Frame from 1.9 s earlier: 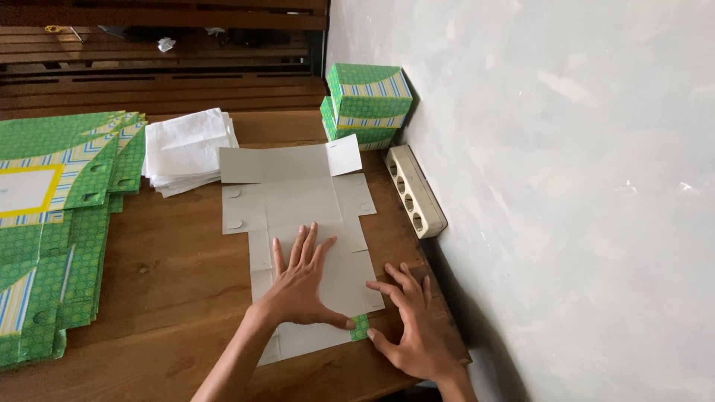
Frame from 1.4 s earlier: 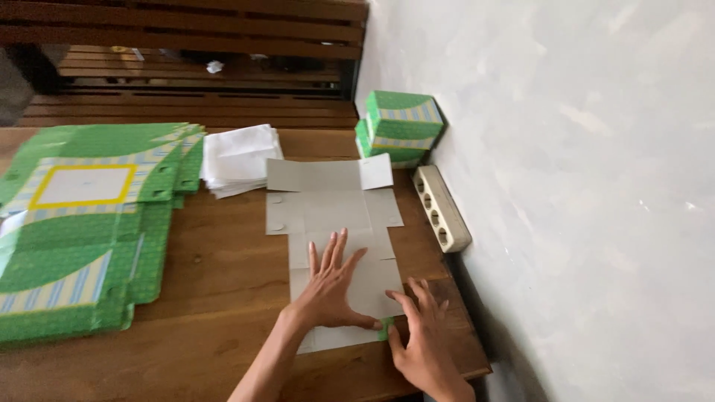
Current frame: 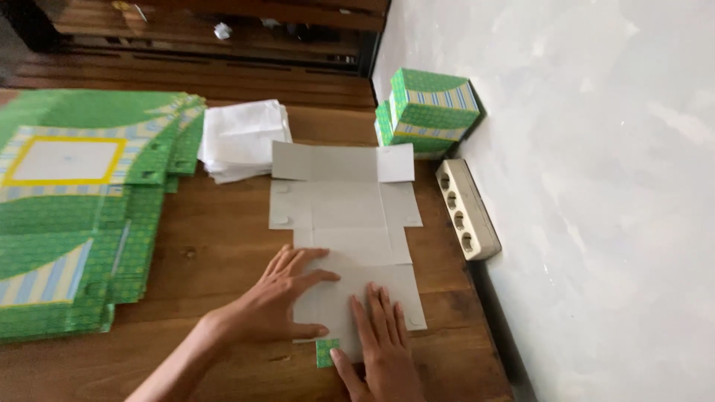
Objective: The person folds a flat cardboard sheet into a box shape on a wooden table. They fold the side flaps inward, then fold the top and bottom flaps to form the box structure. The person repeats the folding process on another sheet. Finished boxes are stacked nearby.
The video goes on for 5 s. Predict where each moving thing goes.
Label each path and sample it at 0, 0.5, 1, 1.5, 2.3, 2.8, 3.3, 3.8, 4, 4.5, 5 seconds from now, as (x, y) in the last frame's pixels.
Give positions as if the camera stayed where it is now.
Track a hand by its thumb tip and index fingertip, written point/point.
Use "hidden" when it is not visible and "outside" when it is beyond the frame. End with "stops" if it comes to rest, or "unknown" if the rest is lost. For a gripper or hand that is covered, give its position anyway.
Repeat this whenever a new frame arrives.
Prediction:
left hand: (325, 335)/(339, 282) (326, 346)/(342, 283) (326, 372)/(343, 280) (322, 339)/(342, 279) (325, 365)/(343, 280) (323, 341)/(341, 284) (324, 363)/(343, 284) (310, 352)/(338, 343) (300, 358)/(312, 357) (308, 340)/(293, 327) (319, 339)/(333, 314)
right hand: (334, 349)/(354, 296) (332, 350)/(353, 295) (331, 351)/(353, 295) (331, 352)/(353, 296) (332, 351)/(353, 295) (333, 352)/(351, 300) (349, 351)/(341, 325) (421, 346)/(390, 339) (421, 344)/(411, 343) (413, 324)/(417, 322) (401, 323)/(417, 323)

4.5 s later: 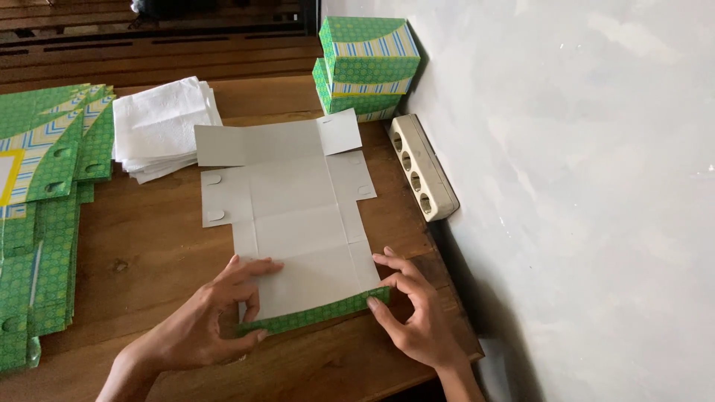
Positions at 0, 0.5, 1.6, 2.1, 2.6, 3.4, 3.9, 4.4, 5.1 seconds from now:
left hand: (261, 336)/(241, 327) (276, 331)/(287, 304) (345, 320)/(346, 309) (346, 319)/(345, 312) (344, 316)/(346, 311) (345, 316)/(345, 311) (344, 315)/(346, 309) (317, 336)/(324, 297) (261, 325)/(263, 301)
right hand: (370, 301)/(375, 299) (360, 302)/(376, 299) (364, 302)/(358, 287) (357, 296)/(359, 274) (356, 299)/(357, 268) (355, 294)/(360, 275) (356, 302)/(357, 278) (356, 285)/(354, 266) (294, 313)/(286, 275)

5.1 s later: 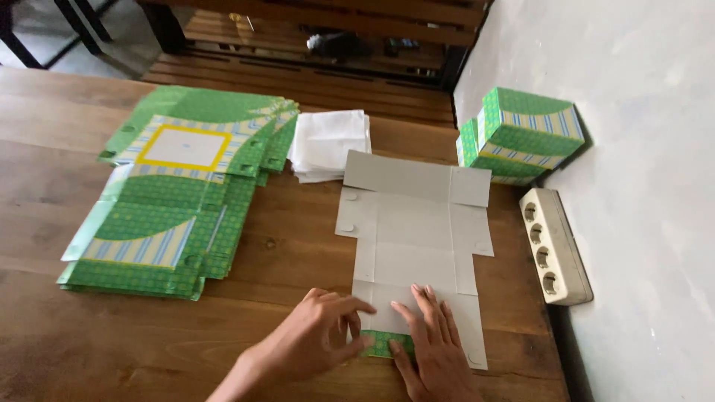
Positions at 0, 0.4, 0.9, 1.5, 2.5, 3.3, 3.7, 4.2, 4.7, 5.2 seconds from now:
left hand: (371, 341)/(376, 319) (379, 343)/(382, 313) (369, 342)/(377, 308) (373, 347)/(382, 312) (375, 366)/(386, 315) (370, 335)/(383, 310) (372, 348)/(384, 311) (369, 337)/(382, 315) (370, 378)/(361, 354) (339, 355)/(359, 362)
right hand: (392, 341)/(394, 303) (392, 343)/(395, 305) (384, 349)/(392, 305) (383, 349)/(395, 308) (383, 349)/(393, 306) (383, 350)/(393, 305) (398, 343)/(396, 311) (427, 352)/(430, 316) (484, 375)/(478, 370) (497, 377)/(491, 376)

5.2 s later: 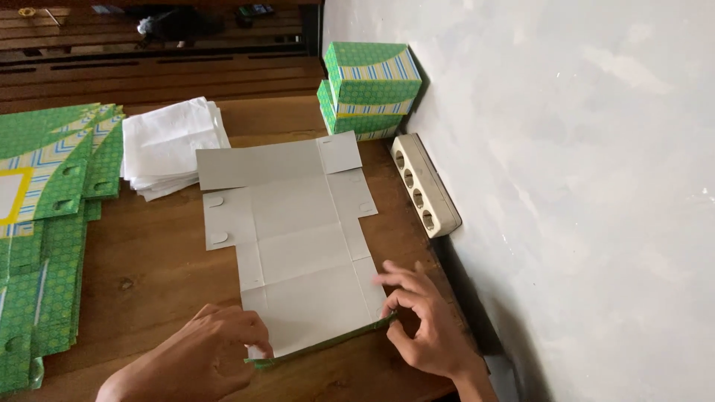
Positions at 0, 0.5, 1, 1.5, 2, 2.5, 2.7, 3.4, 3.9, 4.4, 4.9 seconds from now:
gray cardboard box blank with green patterned back: (298, 238) (302, 245) (301, 249) (303, 245) (307, 248) (310, 255) (307, 258) stops
left hand: (242, 368)/(266, 366) (237, 365)/(270, 373) (267, 356)/(276, 366) (315, 369)/(312, 373) (343, 366)/(353, 308) (357, 366)/(362, 276) (358, 365)/(356, 289) (356, 365)/(362, 317) (357, 365)/(361, 318) (362, 330)/(357, 314) (361, 335)/(357, 316)
right hand: (395, 323)/(389, 326) (391, 319)/(381, 323) (388, 321)/(371, 324) (396, 332)/(400, 347) (388, 325)/(390, 297) (374, 330)/(370, 314) (368, 343)/(365, 318) (375, 334)/(381, 326) (360, 299)/(382, 283) (359, 281)/(377, 268) (379, 333)/(389, 312)

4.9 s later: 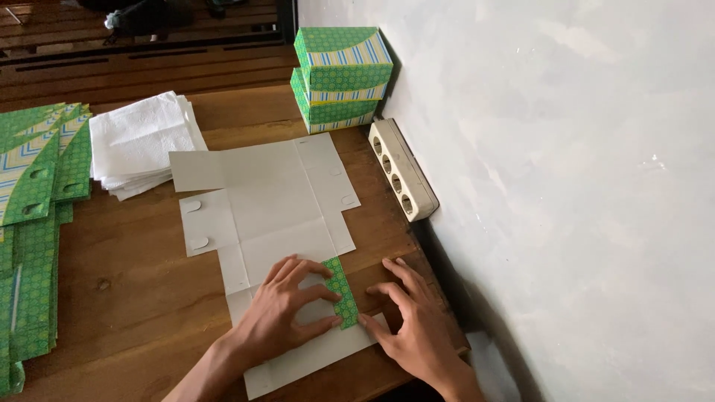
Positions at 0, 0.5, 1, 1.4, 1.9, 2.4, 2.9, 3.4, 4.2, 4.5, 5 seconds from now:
left hand: (342, 319)/(337, 301) (340, 318)/(337, 302) (339, 316)/(338, 300) (339, 317)/(337, 302) (329, 326)/(337, 305) (225, 297)/(231, 291) (256, 370)/(219, 317) (270, 349)/(223, 302) (259, 318)/(263, 302) (251, 293)/(248, 284) (257, 298)/(249, 282)
right hand: (360, 316)/(369, 295) (345, 287)/(368, 271) (338, 260)/(360, 243) (356, 314)/(369, 280) (339, 267)/(350, 246) (349, 310)/(304, 283) (296, 324)/(275, 290) (296, 321)/(275, 288) (281, 333)/(264, 292) (283, 334)/(268, 294) (268, 330)/(260, 296)

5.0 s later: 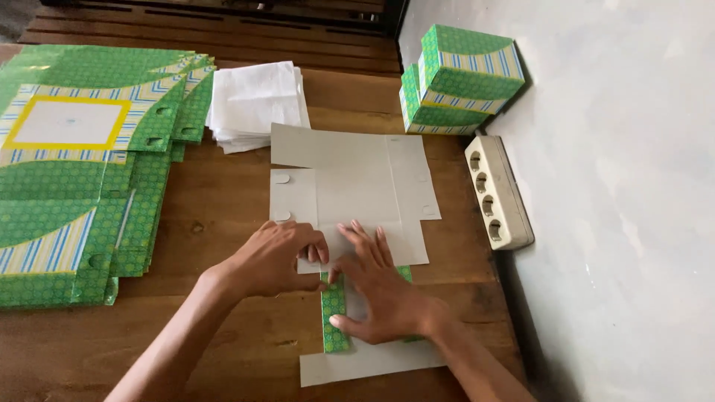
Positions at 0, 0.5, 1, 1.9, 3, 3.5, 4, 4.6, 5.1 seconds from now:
left hand: (326, 284)/(321, 265) (326, 310)/(331, 235) (332, 350)/(342, 225) (328, 297)/(333, 223) (329, 308)/(339, 221) (323, 269)/(336, 223) (324, 300)/(343, 227) (334, 339)/(344, 224) (314, 292)/(331, 284)
right hand: (334, 320)/(334, 284) (338, 329)/(321, 245) (340, 332)/(315, 250) (340, 333)/(317, 248) (339, 332)/(316, 249) (339, 333)/(320, 247) (340, 334)/(318, 251) (339, 334)/(322, 250) (425, 288)/(407, 285)

